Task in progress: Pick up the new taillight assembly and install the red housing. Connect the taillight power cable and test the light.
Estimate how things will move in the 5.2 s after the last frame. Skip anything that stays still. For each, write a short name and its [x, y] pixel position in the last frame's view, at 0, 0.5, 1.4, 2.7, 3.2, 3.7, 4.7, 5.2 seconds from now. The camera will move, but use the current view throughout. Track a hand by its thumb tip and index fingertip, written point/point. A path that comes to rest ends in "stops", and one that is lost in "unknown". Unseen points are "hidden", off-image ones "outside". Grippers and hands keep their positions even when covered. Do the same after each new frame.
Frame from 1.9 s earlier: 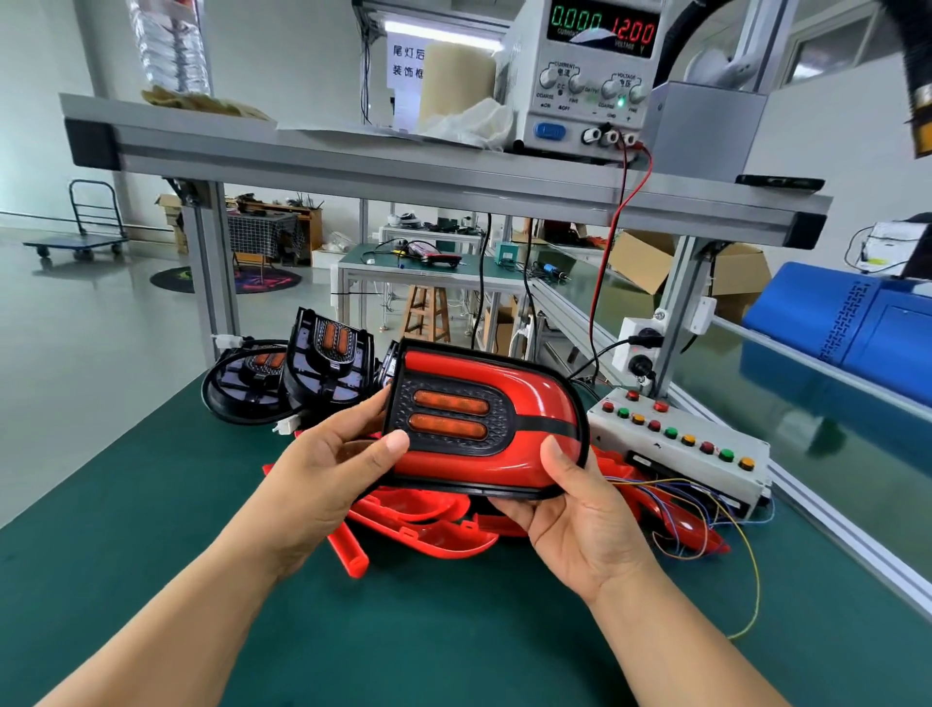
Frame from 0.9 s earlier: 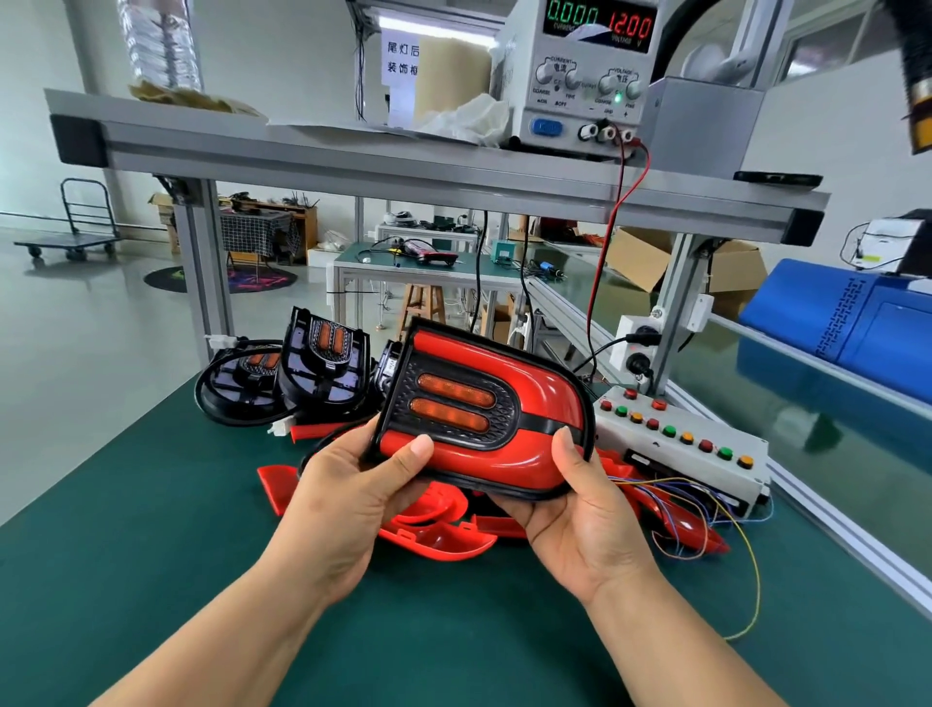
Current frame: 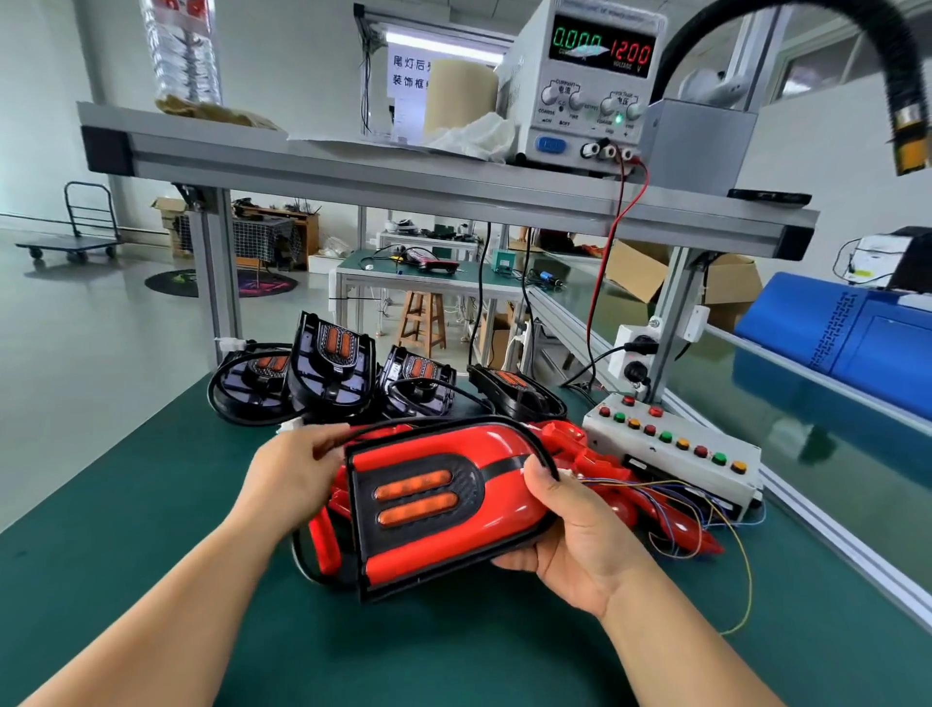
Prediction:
red and black taillight with cable: [449, 503] [434, 525] [436, 537] [438, 535] [437, 536] [437, 537] [434, 536] [440, 529]
white test connector with colored wires: hidden hidden hidden [530, 435] [533, 437] [529, 443] [548, 452] [547, 468]
left hand: [342, 449]/[363, 430] [331, 397]/[345, 377] [476, 414]/[511, 373] [488, 424]/[456, 461] [484, 408]/[456, 467] [494, 401]/[451, 460] [471, 372]/[488, 378] [397, 630]/[396, 421]
right hand: [507, 463]/[485, 475] [493, 508]/[504, 518] [471, 422]/[481, 414] [540, 438]/[531, 441] [540, 439]/[535, 445] [537, 442]/[532, 454] [553, 448]/[553, 459] [579, 455]/[587, 452]

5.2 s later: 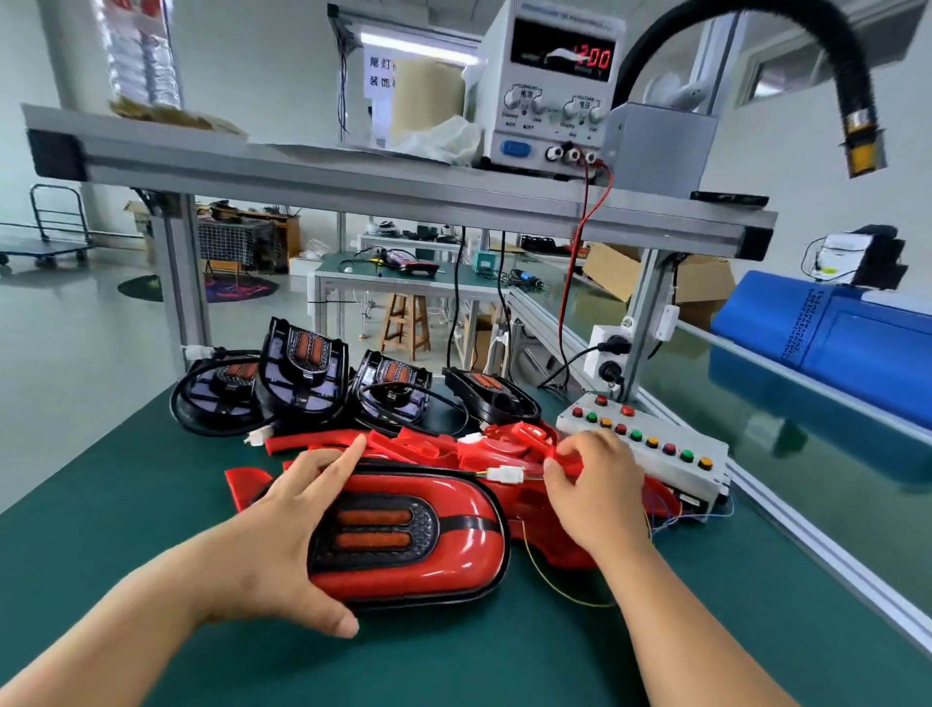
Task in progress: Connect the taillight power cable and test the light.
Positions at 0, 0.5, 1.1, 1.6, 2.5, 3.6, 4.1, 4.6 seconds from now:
left hand: [360, 641]/[360, 427] [346, 638]/[334, 428] [370, 623]/[327, 424] stops
right hand: [549, 456]/[557, 453] [512, 419]/[563, 406] [517, 431]/[564, 413] [512, 437]/[556, 421] [583, 440]/[636, 436] [547, 431]/[593, 416] stops

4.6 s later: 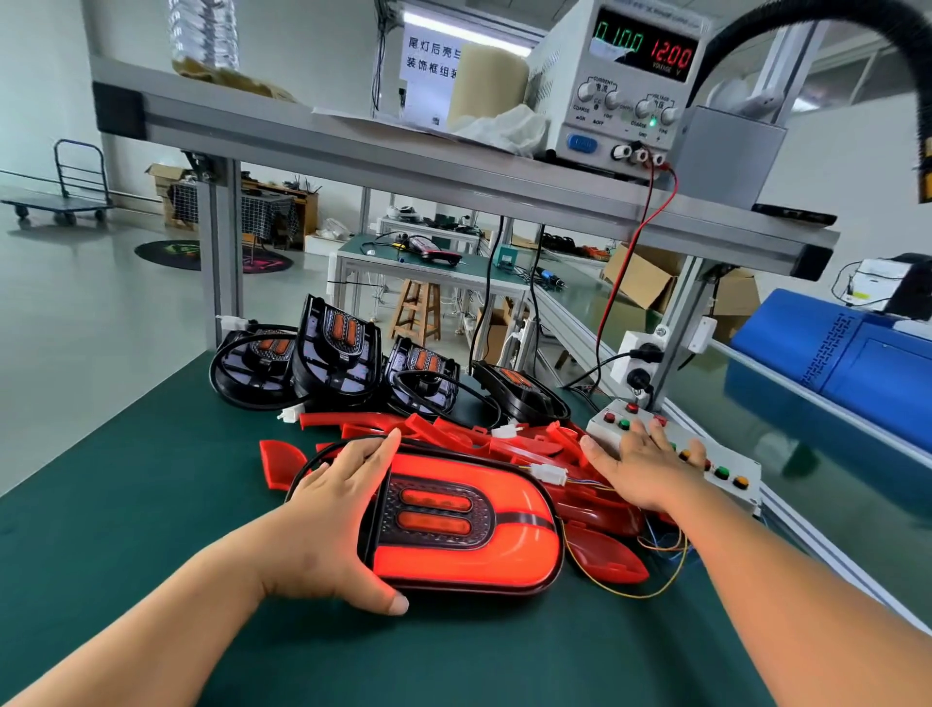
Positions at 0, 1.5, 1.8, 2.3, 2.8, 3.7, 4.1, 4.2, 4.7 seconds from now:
white test connector with colored wires: [555, 475] [555, 475] [555, 475] [535, 471] [544, 454] [563, 450] [556, 450] [555, 446] [537, 469]
left hand: [409, 610]/[378, 413] [411, 611]/[378, 411] [411, 616]/[377, 413] [429, 589]/[378, 415] [538, 450]/[553, 411] [557, 458]/[548, 457] [557, 455]/[540, 451] [563, 457]/[548, 438] [389, 364]/[402, 347]
right hand: [580, 438]/[623, 427] [563, 436]/[598, 412] [563, 437]/[595, 418] [546, 454]/[545, 466] [553, 445]/[550, 452] [565, 443]/[571, 481] [560, 444]/[568, 478] [566, 440]/[565, 473] [530, 471]/[529, 436]

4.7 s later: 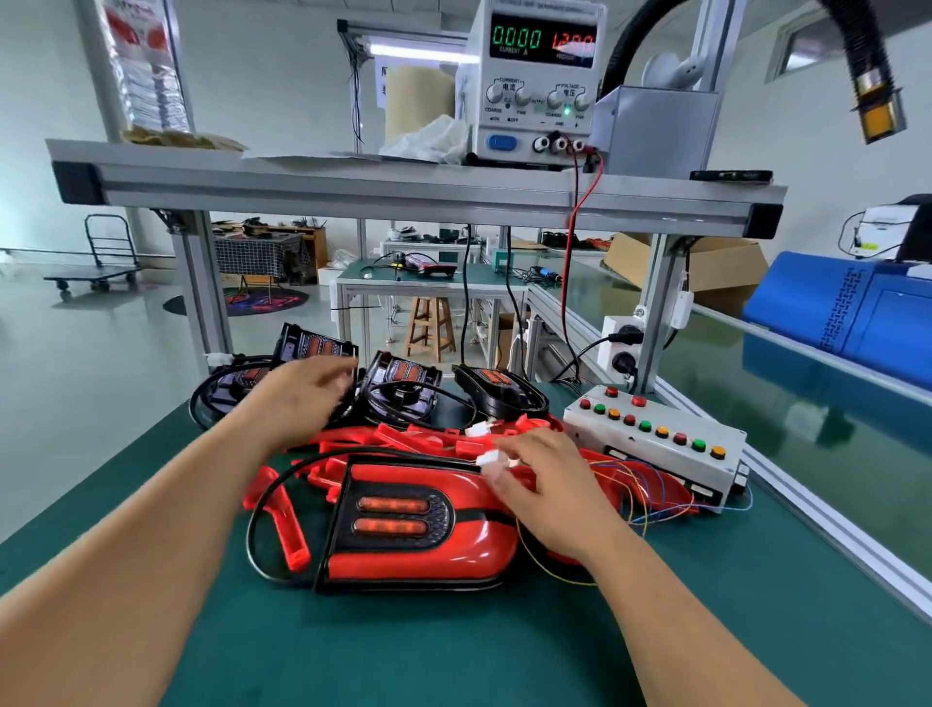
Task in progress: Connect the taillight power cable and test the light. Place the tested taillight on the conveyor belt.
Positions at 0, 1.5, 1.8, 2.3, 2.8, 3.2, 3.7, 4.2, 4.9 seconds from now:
red and black taillight with cable: [419, 523] [377, 396] [340, 396] [400, 417] [428, 440] [412, 435] [623, 428] [901, 428] [849, 390]
white test connector with colored wires: [492, 461] hidden hidden hidden hidden hidden hidden [518, 464] [518, 464]
left hand: [344, 377]/[359, 359] [414, 452]/[431, 429] [324, 422]/[363, 405] [343, 466]/[407, 434] [383, 447]/[416, 445] [352, 418]/[401, 423] [578, 394]/[631, 412] [859, 368]/[923, 392] [814, 364]/[809, 359]
right hand: [479, 463]/[489, 430] [339, 462]/[457, 380] [413, 408]/[455, 357] [432, 424]/[401, 423] [507, 382]/[442, 404] [488, 384]/[434, 399] [695, 436]/[637, 424] outside [921, 415]/[879, 406]

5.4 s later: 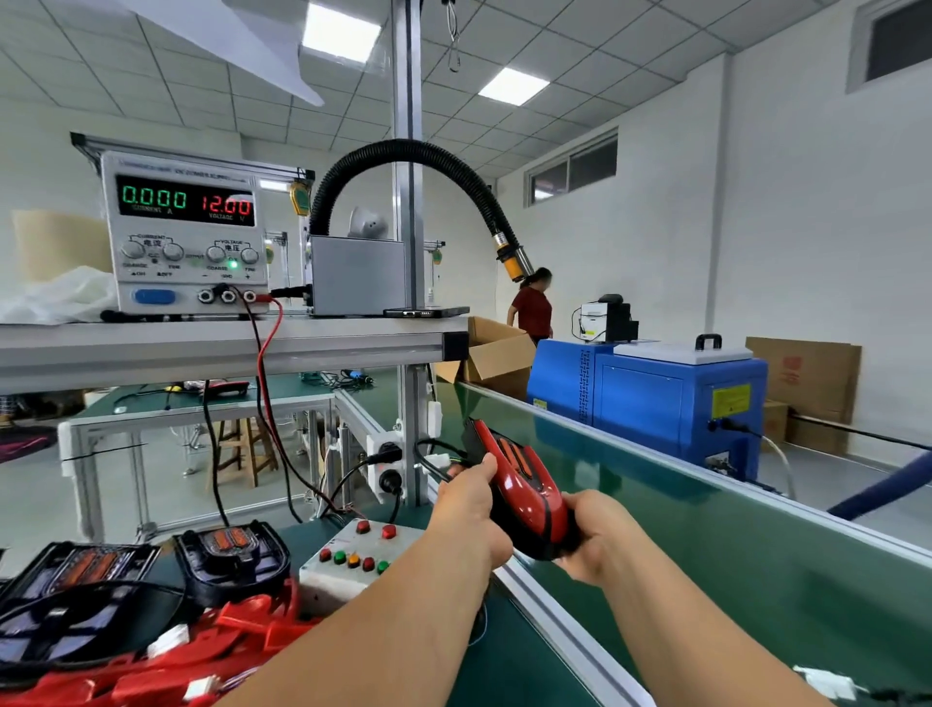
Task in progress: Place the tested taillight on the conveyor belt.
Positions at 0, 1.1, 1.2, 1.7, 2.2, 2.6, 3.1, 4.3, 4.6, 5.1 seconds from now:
red and black taillight with cable: [521, 488] [795, 546] [916, 591] outside outside outside outside outside outside outside
left hand: [501, 457]/[503, 468] [697, 521]/[713, 506] [784, 558]/[776, 531] outside outside outside outside outside outside [673, 591]/[649, 685]
right hand: [560, 509]/[538, 506] [901, 569]/[841, 557] outside unknown

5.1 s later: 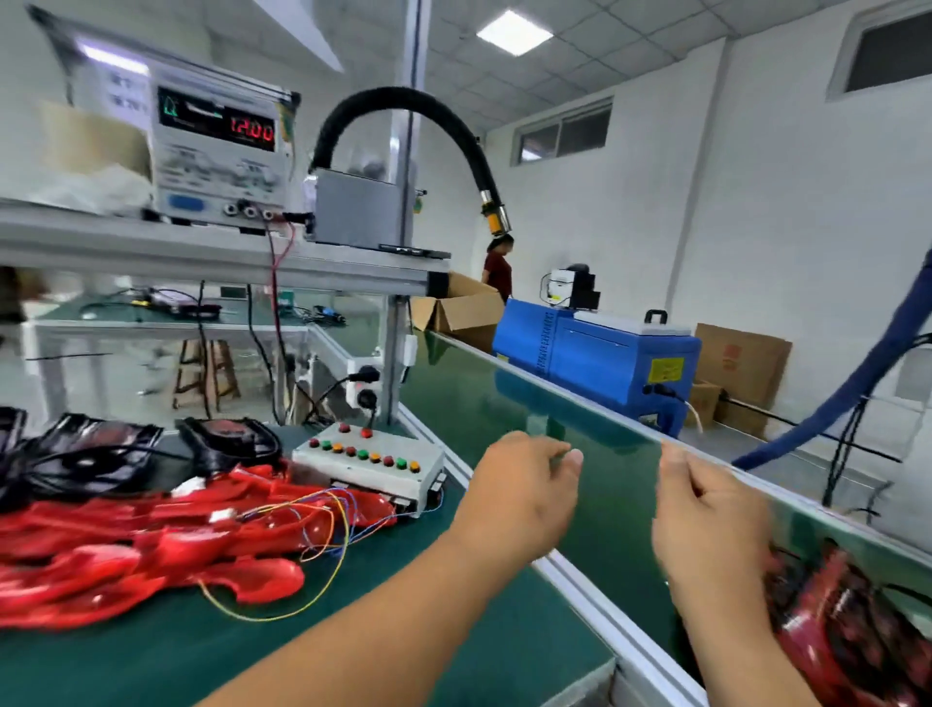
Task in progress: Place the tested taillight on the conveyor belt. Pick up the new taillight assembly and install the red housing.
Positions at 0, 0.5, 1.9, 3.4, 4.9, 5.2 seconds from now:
black taillight assembly without red housing: hidden hidden hidden outside outside [53, 701]
left hand: [572, 445]/[548, 489] [201, 462]/[215, 493] [27, 590]/[54, 614] outside outside outside
right hand: [673, 445]/[677, 512] [222, 442]/[215, 493] [57, 564]/[50, 621] [63, 507]/[17, 522] [107, 620]/[83, 662] [117, 600]/[124, 649]

